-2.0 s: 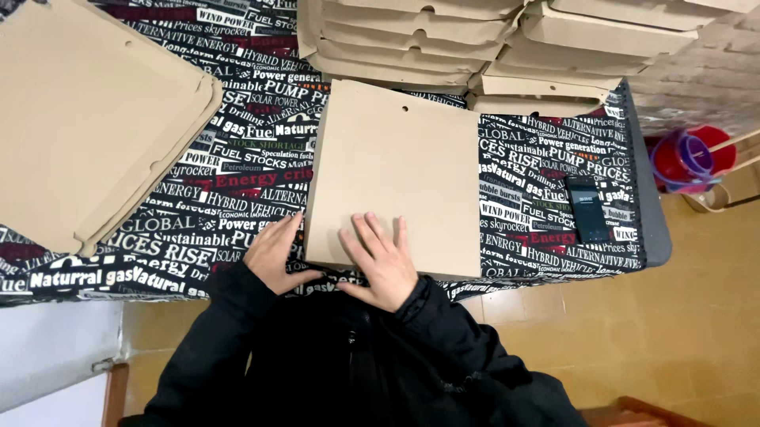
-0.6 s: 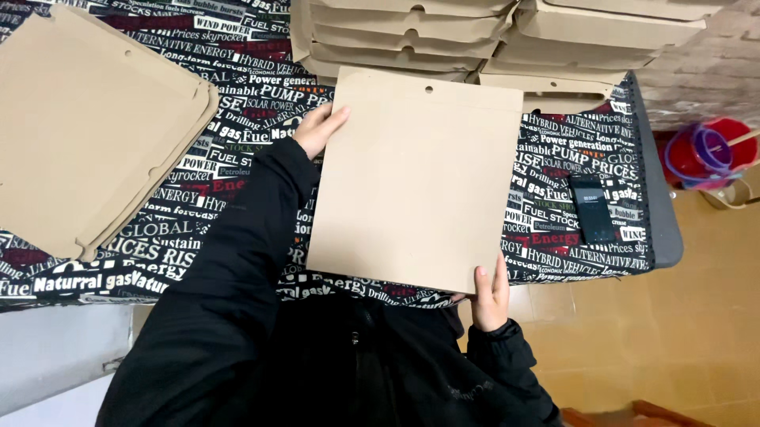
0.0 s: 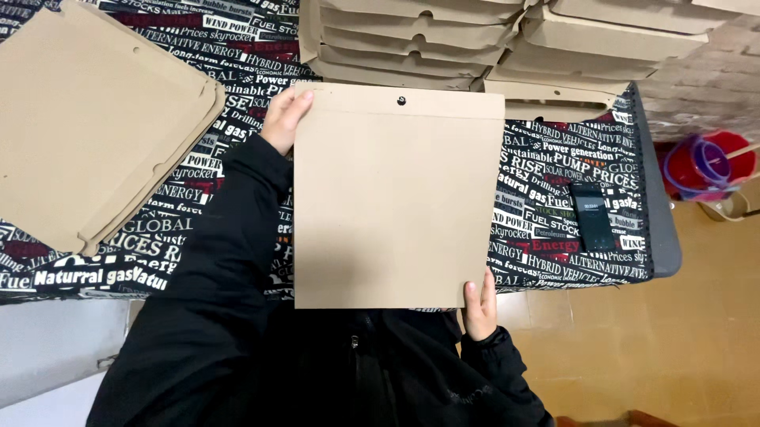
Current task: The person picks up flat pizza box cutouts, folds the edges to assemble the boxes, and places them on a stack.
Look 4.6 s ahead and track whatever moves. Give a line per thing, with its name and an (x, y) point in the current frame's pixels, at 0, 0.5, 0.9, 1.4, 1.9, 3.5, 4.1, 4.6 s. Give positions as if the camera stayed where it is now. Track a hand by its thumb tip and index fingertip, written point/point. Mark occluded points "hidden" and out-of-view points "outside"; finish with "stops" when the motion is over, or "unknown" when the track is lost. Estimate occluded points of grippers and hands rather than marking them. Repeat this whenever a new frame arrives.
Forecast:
assembled cardboard pizza box: (395, 198) (381, 205) (388, 200) (390, 199) (374, 211) outside outside outside
left hand: (316, 90)/(320, 101) (260, 89)/(281, 127) (259, 108)/(279, 115) (277, 121)/(289, 86) (271, 110)/(257, 65) unknown
right hand: (470, 282)/(482, 260) (468, 283)/(478, 258) (471, 276)/(476, 250) (468, 273)/(473, 246) (465, 277)/(464, 252) outside outside outside

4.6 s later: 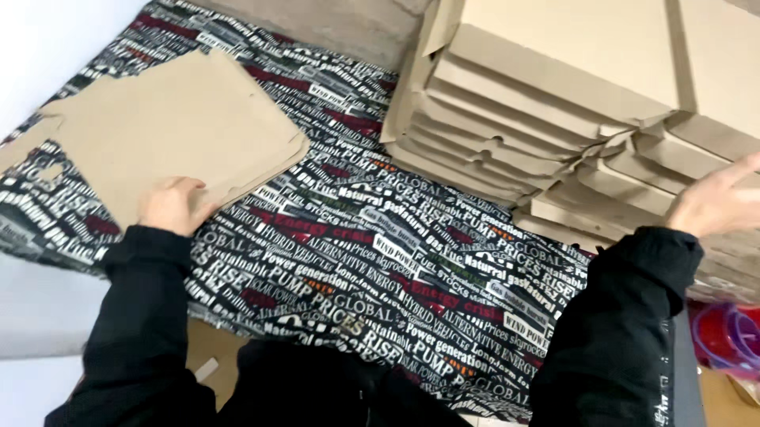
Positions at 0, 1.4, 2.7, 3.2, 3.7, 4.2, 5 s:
cardboard pizza box base cutout with finger hole: (178, 136) (305, 192) (436, 273) (433, 257) (433, 257) (436, 255) (406, 281)
left hand: (219, 202)/(202, 185) (259, 271)/(272, 264) (361, 338)/(372, 323) (352, 346)/(354, 343) (362, 341)/(359, 341) (363, 338)/(366, 328) (328, 219)/(331, 203)
right hand: outside/(753, 183) (451, 282)/(465, 260) (408, 367)/(411, 361) (392, 338)/(398, 337) (384, 342)/(384, 338) (382, 343)/(378, 335) (504, 244)/(513, 241)

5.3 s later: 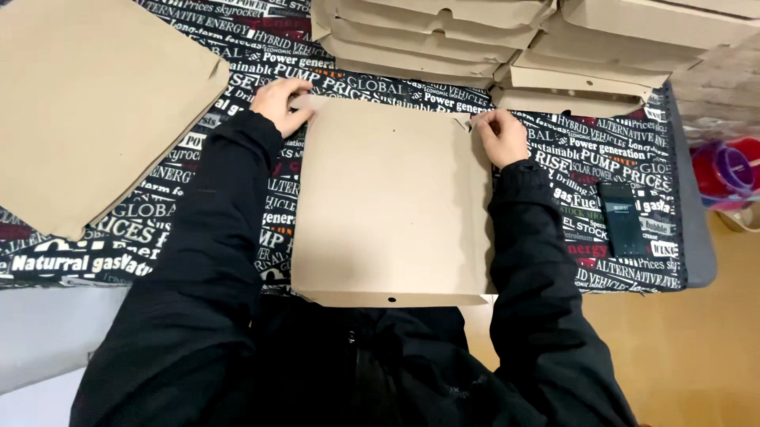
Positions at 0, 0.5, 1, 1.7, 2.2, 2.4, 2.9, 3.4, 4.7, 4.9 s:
cardboard pizza box base cutout with finger hole: (392, 202) (392, 204) (392, 204) (392, 202) (389, 204) (386, 204) (386, 202) (418, 194) (426, 187) (426, 187)
cardboard pizza box lid cutout: (89, 107) (89, 107) (89, 107) (89, 107) (89, 107) (89, 107) (89, 107) (89, 107) (58, 109) (152, 140)
left hand: (310, 109)/(309, 88) (302, 102)/(306, 97) (305, 113)/(307, 99) (308, 116)/(308, 101) (312, 111)/(311, 101) (313, 111)/(309, 101) (309, 105)/(311, 97) (321, 134)/(317, 98) (98, 186)/(117, 172) (193, 243)/(203, 225)
right hand: (479, 121)/(484, 126) (484, 111)/(482, 109) (469, 108)/(454, 106) (475, 92)/(463, 107) (462, 99)/(455, 113) (458, 103)/(452, 115) (457, 105)/(453, 116) (497, 101)/(487, 112) (284, 265)/(269, 230) (274, 248)/(261, 203)

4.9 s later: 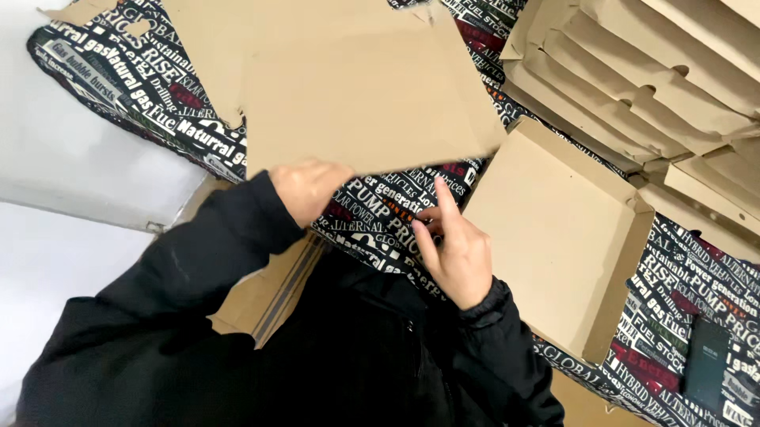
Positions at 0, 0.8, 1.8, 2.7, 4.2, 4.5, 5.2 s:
cardboard pizza box lid cutout: (362, 83) (391, 127) (400, 132) (439, 229) (676, 268) (740, 347) (591, 247)
left hand: (335, 181)/(350, 171) (278, 191)/(280, 178) (253, 156)/(271, 168) (233, 170)/(255, 189) (466, 211)/(503, 160) (433, 279)/(463, 243) (459, 258)/(463, 248)
right hand: (418, 223)/(435, 181) (408, 211)/(416, 210) (466, 249)/(487, 226) (652, 259)/(644, 223) outside outside (495, 303)/(519, 283)

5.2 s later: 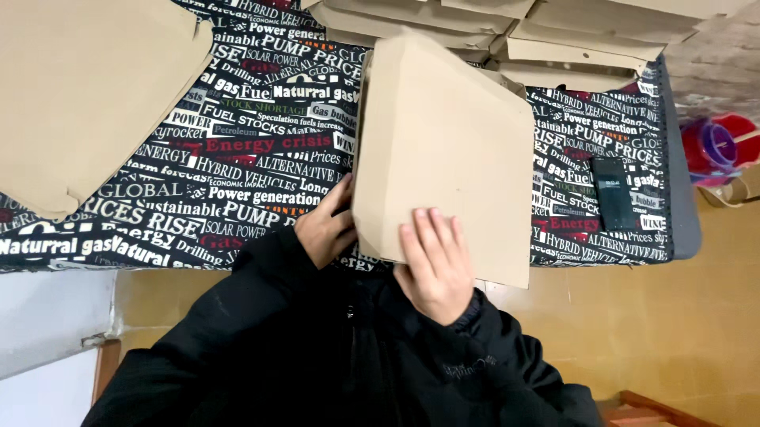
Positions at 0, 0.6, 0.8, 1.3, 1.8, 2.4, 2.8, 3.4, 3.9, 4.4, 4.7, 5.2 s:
cardboard pizza box lid cutout: (445, 160) (441, 165) (448, 159) (443, 159) (445, 166) (445, 160) (424, 167) (409, 179) (475, 144) outside outside outside
left hand: (363, 224)/(362, 212) (357, 260)/(339, 190) (362, 251)/(353, 184) (377, 62)/(355, 47) (389, 60)/(378, 60) (407, 60)/(371, 62) (374, 45)/(363, 56) (287, 35)/(333, 63) outside outside outside outside
right hand: (401, 252)/(404, 226) (370, 269)/(363, 229) (471, 236)/(508, 209) (510, 232)/(532, 218) (512, 242)/(525, 225) (522, 242)/(534, 228) (516, 243)/(526, 224) (500, 245)/(512, 217) (571, 279)/(608, 202) outside outside outside

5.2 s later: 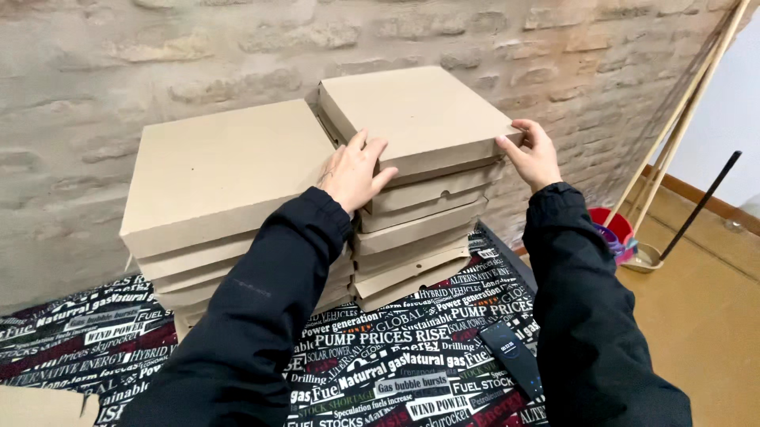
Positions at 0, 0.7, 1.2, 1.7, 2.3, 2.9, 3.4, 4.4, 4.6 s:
cardboard pizza box lid cutout: (416, 113) (412, 107) (408, 107) (410, 116) (409, 118) (380, 133) (380, 133) hidden hidden
flat cardboard pizza box cutout: (42, 408) (42, 408) (42, 408) (42, 408) (42, 408) (42, 408) outside outside outside
left hand: (394, 171)/(385, 145) (402, 153)/(378, 142) (401, 148)/(384, 130) (406, 161)/(390, 152) (408, 179)/(409, 143) (305, 366)/(287, 329) outside outside outside
right hand: (497, 138)/(514, 122) (487, 135)/(502, 114) (488, 132)/(500, 110) (496, 133)/(505, 114) (486, 144)/(517, 115) (454, 245)/(462, 220) outside/(349, 411) outside outside

